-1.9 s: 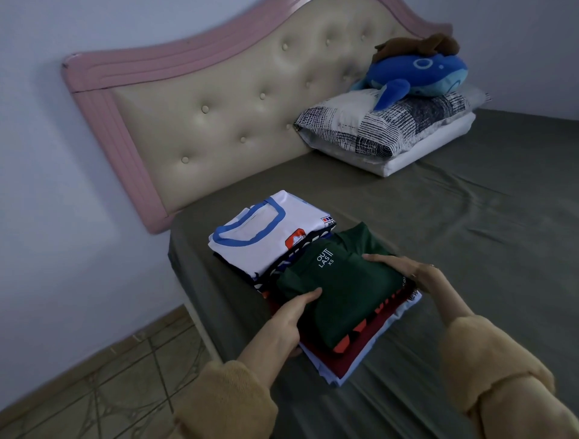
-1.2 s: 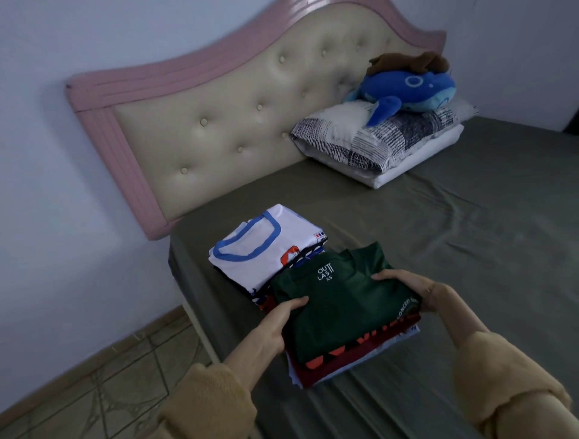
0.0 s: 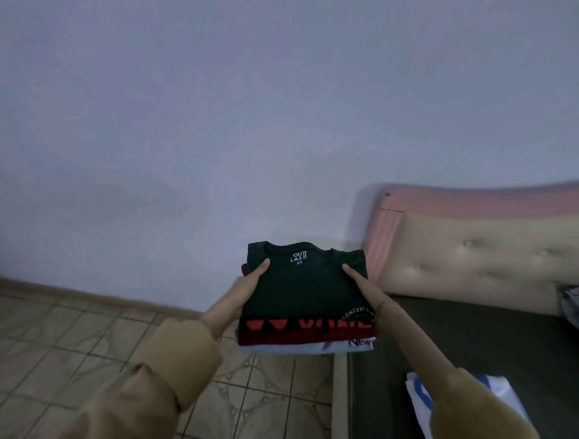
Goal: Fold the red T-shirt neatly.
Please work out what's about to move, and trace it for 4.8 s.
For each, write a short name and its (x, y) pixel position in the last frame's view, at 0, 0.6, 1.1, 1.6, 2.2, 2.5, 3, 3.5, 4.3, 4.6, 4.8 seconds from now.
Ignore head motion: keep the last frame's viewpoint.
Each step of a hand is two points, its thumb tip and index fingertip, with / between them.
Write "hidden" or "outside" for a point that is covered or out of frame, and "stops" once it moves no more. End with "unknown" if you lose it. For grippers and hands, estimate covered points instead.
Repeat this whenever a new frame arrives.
folded clothes stack with green T-shirt on top: (308, 294) (140, 247) outside outside outside outside outside outside outside stops
left hand: (272, 259)/(272, 277) (81, 233)/(79, 246) outside outside outside outside outside outside outside outside unknown
right hand: (336, 265)/(340, 284) (153, 208)/(167, 222) outside outside outside outside outside outside outside outside unknown

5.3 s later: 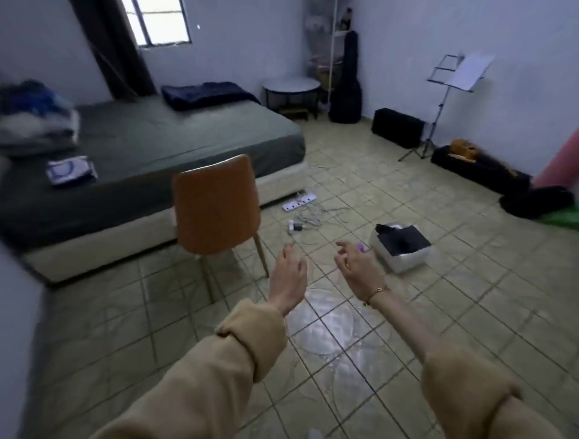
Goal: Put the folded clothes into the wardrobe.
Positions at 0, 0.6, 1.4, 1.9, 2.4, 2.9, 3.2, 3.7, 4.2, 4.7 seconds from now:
folded clothes stack with white blue-collared T-shirt on top: (71, 170) (71, 170) (71, 170) (71, 170) (71, 170) (68, 177) (66, 175) (59, 169) (64, 176) (40, 169)
left hand: (300, 256)/(295, 241) (104, 212)/(95, 209) (22, 153)/(19, 155) (41, 166)/(42, 170) (64, 178)/(59, 189) (61, 181)/(58, 191) (55, 178)/(51, 190) (46, 168)/(36, 180) (56, 179)/(50, 185) (33, 173)/(21, 179)
right hand: (338, 256)/(336, 248) (134, 190)/(134, 188) (45, 139)/(46, 140) (43, 144)/(42, 143) (59, 160)/(55, 160) (56, 167)/(58, 168) (54, 166)/(57, 169) (51, 162)/(46, 165) (56, 168)/(52, 171) (34, 162)/(29, 165)

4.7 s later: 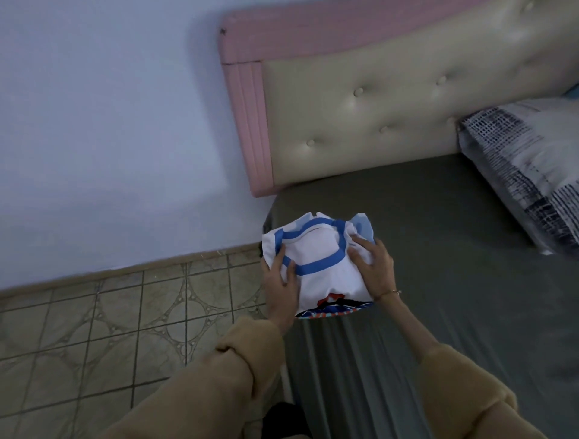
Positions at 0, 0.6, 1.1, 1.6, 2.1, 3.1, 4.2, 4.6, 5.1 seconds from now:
folded clothes stack with white blue-collared T-shirt on top: (322, 265) (66, 224) outside outside hidden hidden outside hidden hidden
left hand: (294, 260)/(282, 242) outside outside outside unknown
right hand: (350, 247)/(353, 235) (82, 188)/(90, 176) outside outside unknown

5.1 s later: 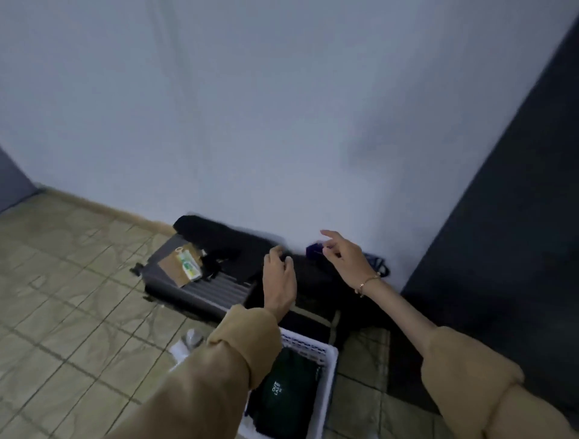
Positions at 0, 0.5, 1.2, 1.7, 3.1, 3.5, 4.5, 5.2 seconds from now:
left hand: (287, 256)/(283, 245) (570, 301)/outside outside outside unknown
right hand: (325, 248)/(320, 232) outside outside outside outside unknown

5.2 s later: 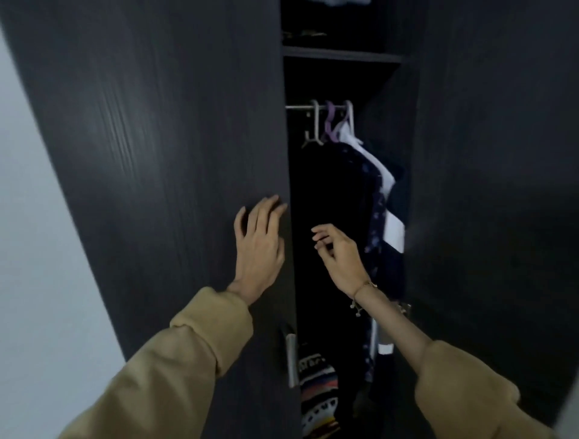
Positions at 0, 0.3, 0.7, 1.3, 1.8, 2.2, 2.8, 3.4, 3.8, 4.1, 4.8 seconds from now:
dark wardrobe left door: (181, 208) (186, 182) (192, 185) (204, 182) (155, 246) outside outside outside outside outside hidden
left hand: (273, 234)/(281, 205) (279, 148)/(271, 108) (295, 161)/(281, 97) (298, 174)/(295, 93) (245, 213)/(216, 57) unknown
right hand: (320, 244)/(311, 232) (279, 232)/(276, 215) (283, 230)/(282, 207) (294, 254)/(293, 222) (261, 373)/(274, 283) outside outside unknown

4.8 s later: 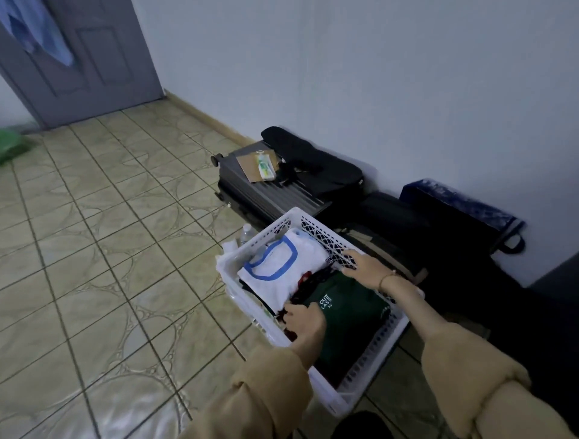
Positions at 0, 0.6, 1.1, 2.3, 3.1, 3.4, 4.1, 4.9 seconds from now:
folded clothes stack with green T-shirt on top: (344, 317) (335, 316) (334, 315) (334, 316) (333, 313) (343, 305) (359, 248) hidden
left hand: (309, 305)/(288, 303) (317, 319)/(289, 322) (313, 316)/(287, 323) (316, 314)/(285, 321) (311, 310)/(286, 307) (319, 298)/(294, 290) (332, 225)/(315, 200) unknown
right hand: (341, 267)/(341, 250) (337, 287)/(337, 267) (334, 287)/(341, 263) (329, 287)/(340, 271) (334, 282)/(344, 264) (349, 272)/(360, 255) (389, 222)/(412, 211) unknown

